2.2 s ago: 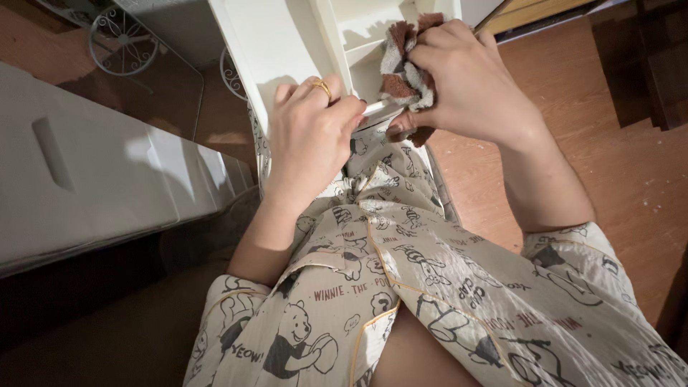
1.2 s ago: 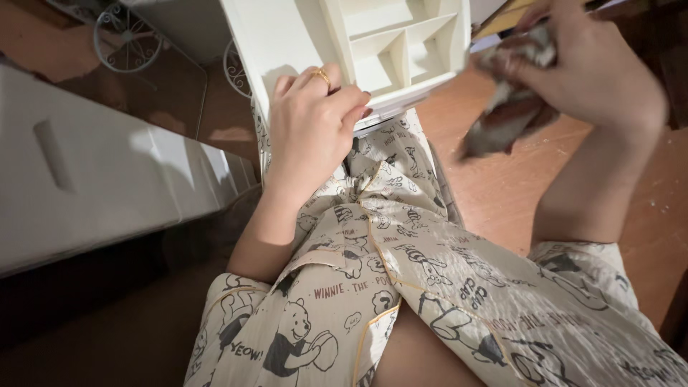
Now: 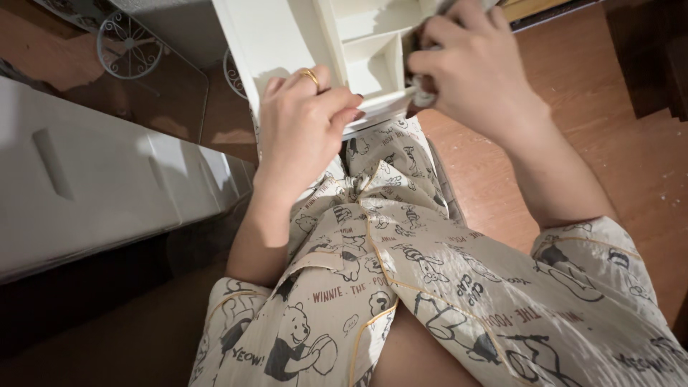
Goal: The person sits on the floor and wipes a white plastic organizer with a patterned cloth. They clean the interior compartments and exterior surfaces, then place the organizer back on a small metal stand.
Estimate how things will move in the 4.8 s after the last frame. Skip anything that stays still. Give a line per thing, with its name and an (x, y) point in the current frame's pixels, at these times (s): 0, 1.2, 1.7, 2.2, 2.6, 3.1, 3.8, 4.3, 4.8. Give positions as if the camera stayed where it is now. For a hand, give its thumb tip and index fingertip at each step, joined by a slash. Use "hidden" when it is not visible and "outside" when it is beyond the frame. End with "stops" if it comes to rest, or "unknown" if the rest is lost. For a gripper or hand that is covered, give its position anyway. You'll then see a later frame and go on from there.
white plastic compartment organizer: (331, 41) (329, 29) (321, 28) (313, 26) (312, 23) (316, 24) (316, 29) (317, 29) (311, 26)
brown and white patterned cloth: (421, 62) (416, 58) (474, 68) (456, 61) (457, 33) (399, 34) (417, 45) (408, 22) (457, 43)
left hand: (359, 113)/(356, 103) (356, 101)/(351, 97) (354, 93)/(344, 92) (353, 83)/(330, 93) (360, 90)/(332, 95) (362, 96)/(339, 100) (362, 96)/(339, 104) (357, 91)/(337, 99) (354, 108)/(336, 105)
right hand: (424, 82)/(421, 72) (392, 115)/(412, 78) (456, 74)/(467, 58) (454, 53)/(458, 38) (479, 17)/outside (405, 45)/(389, 22) (439, 39)/(409, 26) (426, 32)/(409, 2) unknown

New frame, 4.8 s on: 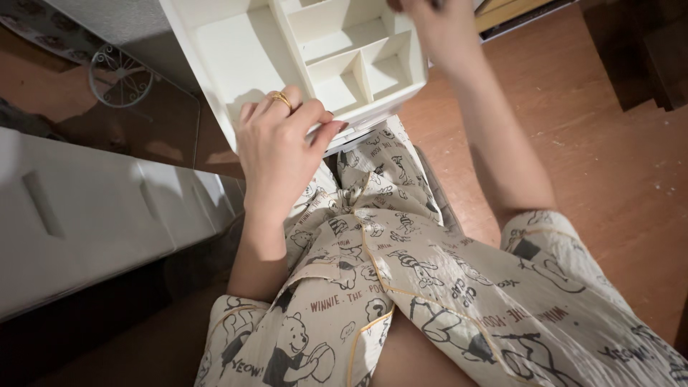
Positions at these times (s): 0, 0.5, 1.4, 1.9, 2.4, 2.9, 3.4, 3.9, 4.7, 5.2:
white plastic compartment organizer: (294, 49) (290, 53) (298, 60) (293, 66) (290, 62) (297, 56) (291, 54) (293, 53) stops
brown and white patterned cloth: (435, 56) (486, 73) (411, 79) (373, 121) (460, 64) (335, 42) (320, 46) (334, 47) (355, 59) (317, 51)
left hand: (341, 123)/(323, 122) (340, 120)/(322, 121) (344, 123)/(326, 123) (322, 102)/(312, 116) (337, 127)/(302, 80) (334, 127)/(295, 69) (329, 120)/(298, 74) (323, 117)/(292, 65) (329, 121)/(302, 78) (317, 121)/(299, 81)

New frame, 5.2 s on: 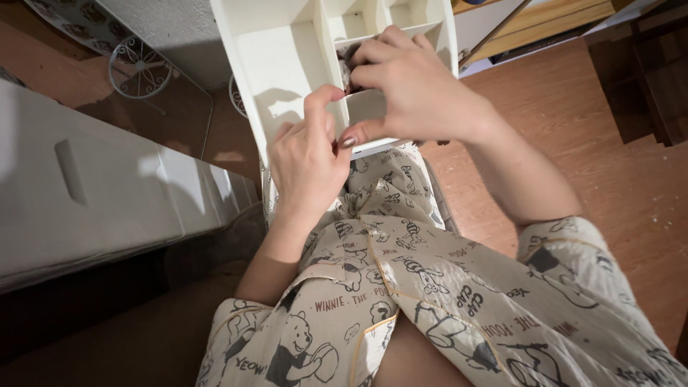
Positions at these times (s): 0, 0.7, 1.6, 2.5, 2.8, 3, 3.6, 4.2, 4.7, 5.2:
white plastic compartment organizer: (337, 67) (337, 68) (338, 68) (329, 68) (328, 67) (330, 68) (336, 80) (342, 80) stops
brown and white patterned cloth: (353, 65) (388, 75) (429, 83) (442, 46) (467, 143) (505, 111) (343, 24) (355, 13) (352, 23) (519, 50)
left hand: (346, 130)/(336, 92) (354, 124)/(337, 96) (356, 122)/(339, 99) (354, 120)/(349, 89) (351, 116)/(346, 84) (357, 123)/(349, 86) (356, 130)/(351, 106) (355, 132)/(353, 118) stops
right hand: (354, 147)/(357, 88) (360, 105)/(400, 72) (398, 73)/(432, 63) (449, 32)/(451, 22) (472, 125)/(476, 121) (513, 84)/(517, 80) (345, 73)/(342, 21) (373, 77)/(370, 50) (363, 89)/(363, 60) (494, 4)/(494, 9)

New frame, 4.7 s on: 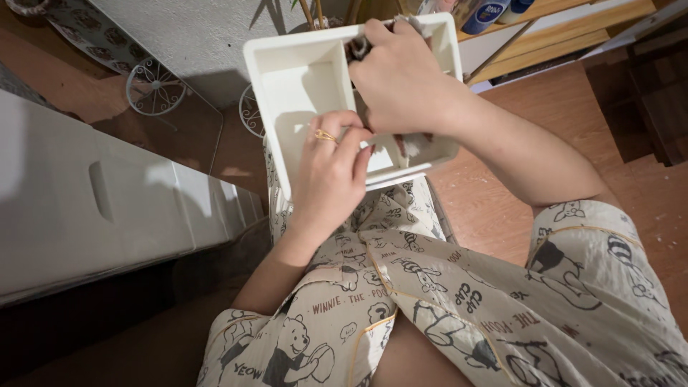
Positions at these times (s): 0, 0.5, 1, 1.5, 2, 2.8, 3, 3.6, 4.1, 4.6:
brown and white patterned cloth: (365, 52) (520, 77) (375, 72) (379, 77) (471, 78) (410, 56) (415, 56) (415, 54) (417, 67) (418, 56)
right hand: (374, 110)/(375, 84) (496, 37)/(496, 41) (369, 116)/(363, 65) (398, 139)/(396, 104) (460, 101)/(447, 65) (390, 132)/(424, 85) (394, 130)/(437, 92) (387, 119)/(424, 83) (403, 129)/(421, 87) (388, 116)/(426, 83)

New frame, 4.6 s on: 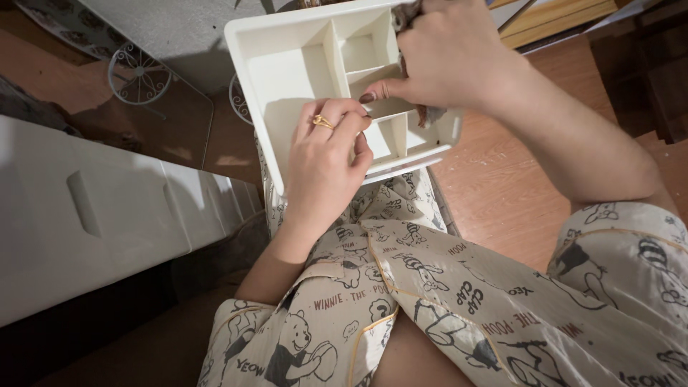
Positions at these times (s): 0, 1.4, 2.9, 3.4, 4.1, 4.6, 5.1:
white plastic compartment organizer: (346, 89) (333, 87) (327, 78) (329, 78) (321, 78) (316, 74) (314, 74)
brown and white patterned cloth: (406, 32) (370, 105) (419, 83) (413, 91) (518, 79) (470, 93) (420, 44)
left hand: (358, 140)/(363, 125) (353, 132)/(315, 81) (347, 111)/(342, 87) (345, 108)/(339, 99) (337, 104)/(331, 91) (331, 100)/(326, 91) (333, 100)/(326, 92)
right hand: (377, 99)/(416, 62) (353, 158)/(353, 98) (422, 116)/(441, 84) (389, 151)/(416, 100) (542, 49)/(542, 37) (478, 68)/(493, 45) (418, 20)/(424, 17)

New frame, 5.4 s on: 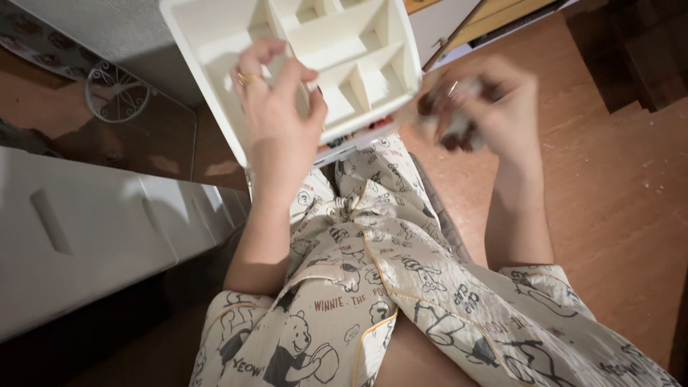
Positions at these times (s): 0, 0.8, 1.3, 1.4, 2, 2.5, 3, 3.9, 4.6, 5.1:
white plastic compartment organizer: (296, 65) (333, 80) (341, 79) (343, 81) (325, 85) (321, 83) (322, 83) (331, 86) (319, 82) (322, 82)
brown and white patterned cloth: (457, 113) (331, 10) outside (448, 4) (449, 57) (407, 101) (405, 102) (412, 105) (513, 92) (434, 80)
left hand: (315, 97)/(309, 87) (353, 136)/(352, 117) (357, 137)/(357, 118) (358, 136)/(358, 118) (345, 122)/(326, 79) (339, 107)/(337, 86) (340, 107)/(338, 83) (345, 101)/(343, 87) (332, 96)/(330, 80) (332, 96)/(330, 81)
right hand: (453, 91)/(450, 83) outside outside outside (419, 67)/(425, 51) (401, 93)/(404, 84) (392, 160)/(397, 102) (408, 123)/(420, 105) (509, 80)/(516, 56) (430, 97)/(436, 88)

